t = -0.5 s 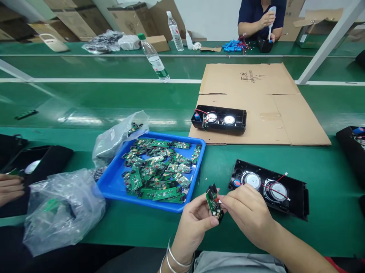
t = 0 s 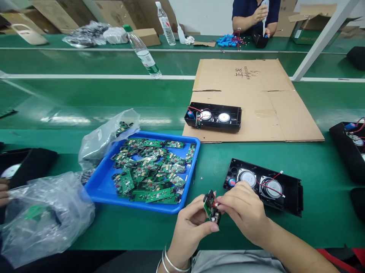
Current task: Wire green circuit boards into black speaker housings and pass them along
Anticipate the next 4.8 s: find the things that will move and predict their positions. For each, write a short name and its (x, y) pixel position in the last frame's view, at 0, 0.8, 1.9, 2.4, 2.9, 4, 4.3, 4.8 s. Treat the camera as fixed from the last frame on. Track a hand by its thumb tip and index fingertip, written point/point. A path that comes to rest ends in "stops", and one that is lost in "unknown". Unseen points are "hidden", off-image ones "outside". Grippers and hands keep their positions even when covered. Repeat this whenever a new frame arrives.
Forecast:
green circuit board: (211, 207) (234, 199) (247, 184) (250, 185) (252, 182) stops
left hand: (223, 226)/(218, 206) (233, 203)/(224, 197) (252, 188)/(251, 182) (251, 189)/(255, 182) (252, 187)/(253, 180) (256, 186)/(255, 179) (257, 186)/(257, 178) (257, 185)/(258, 178)
right hand: (222, 204)/(216, 205) (285, 199)/(287, 203) (257, 187)/(253, 190) (259, 186)/(255, 191) (274, 175)/(276, 169) (263, 188)/(259, 190) stops

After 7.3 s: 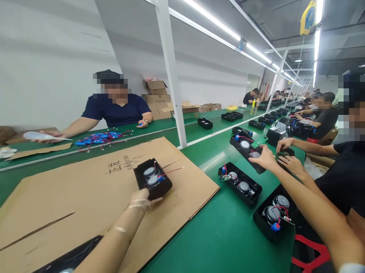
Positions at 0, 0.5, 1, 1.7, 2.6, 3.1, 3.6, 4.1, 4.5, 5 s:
black speaker housing: (249, 152) (252, 168) (245, 166) stops
green circuit board: (258, 143) (256, 159) (243, 190) hidden hidden hidden hidden hidden hidden hidden
black speaker housing: (153, 179) outside outside outside stops
left hand: (157, 184)/(160, 185) outside outside unknown
right hand: (250, 158)/(259, 148) (250, 165)/(259, 166) (230, 225)/(230, 208) unknown

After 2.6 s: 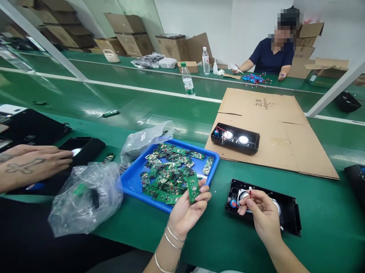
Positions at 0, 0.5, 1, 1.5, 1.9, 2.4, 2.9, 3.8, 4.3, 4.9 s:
green circuit board: (193, 188) (215, 202) (229, 217) (227, 219) (223, 207) (229, 211) (232, 218) (228, 222) (237, 241) (249, 206)
left hand: (197, 188)/(203, 187) (224, 198)/(217, 206) (234, 205)/(236, 218) (231, 216)/(229, 230) (222, 202)/(226, 200) (235, 220)/(234, 206) (237, 228)/(236, 210) (236, 227)/(234, 215) (243, 252)/(245, 238) (256, 209)/(252, 202)
right hand: (249, 201)/(248, 193) (256, 211)/(252, 210) (235, 207)/(234, 205) (235, 210)/(227, 209) (253, 208)/(250, 204) (240, 210)/(237, 215) (238, 216)/(240, 226) (235, 217)/(235, 229) (279, 234)/(272, 223) (265, 202)/(263, 201)

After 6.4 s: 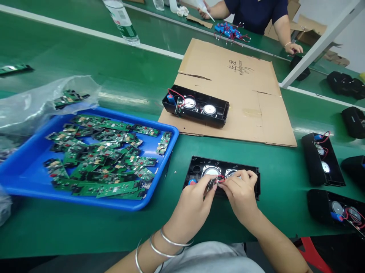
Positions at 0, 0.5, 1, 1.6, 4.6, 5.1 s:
left hand: (213, 184)/(220, 184) (213, 188)/(219, 185) (211, 187)/(212, 183) (215, 182)/(215, 177) unknown
right hand: (221, 179)/(221, 186) (218, 183)/(221, 184) (229, 173)/(227, 169) (225, 183)/(219, 185) unknown

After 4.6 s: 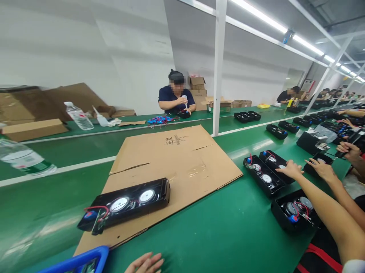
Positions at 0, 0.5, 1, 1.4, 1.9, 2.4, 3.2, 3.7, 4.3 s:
black speaker housing: (127, 204) (131, 202) (152, 221) outside outside outside outside stops
green circuit board: (100, 221) (102, 221) (116, 262) outside outside outside outside outside outside

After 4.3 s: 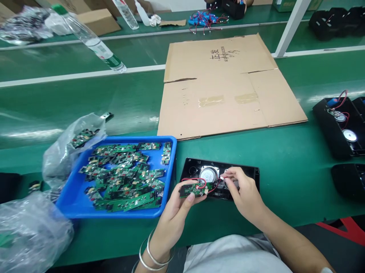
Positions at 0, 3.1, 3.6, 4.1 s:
green circuit board: (106, 118) (129, 96) (168, 124) (195, 144)
left hand: (192, 192)/(196, 183) (133, 101)/(136, 106) unknown

